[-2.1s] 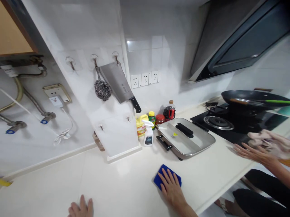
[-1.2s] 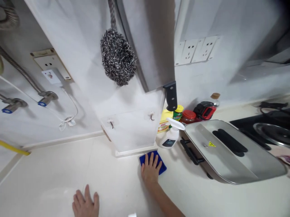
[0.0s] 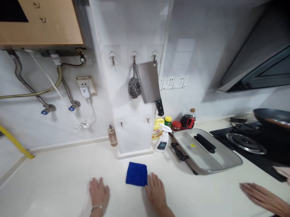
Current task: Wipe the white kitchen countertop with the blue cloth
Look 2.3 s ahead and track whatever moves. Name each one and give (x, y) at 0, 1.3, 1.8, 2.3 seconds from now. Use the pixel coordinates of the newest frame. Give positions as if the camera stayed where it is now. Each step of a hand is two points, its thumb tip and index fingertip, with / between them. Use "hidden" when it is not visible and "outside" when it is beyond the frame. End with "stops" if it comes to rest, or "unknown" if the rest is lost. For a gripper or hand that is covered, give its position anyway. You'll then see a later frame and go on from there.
left hand: (104, 186)/(101, 180) (144, 176)/(141, 164) unknown
right hand: (148, 186)/(148, 176) (181, 201)/(176, 187) (200, 173)/(209, 164) (200, 157)/(203, 151)

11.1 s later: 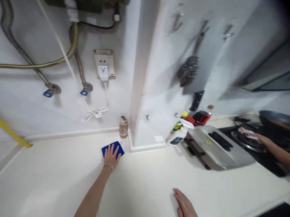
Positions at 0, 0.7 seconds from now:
blue cloth: (113, 151) (176, 199)
left hand: (119, 154)/(118, 147) (183, 212)/(185, 196)
right hand: (181, 210)/(174, 196) (197, 214)/(191, 198)

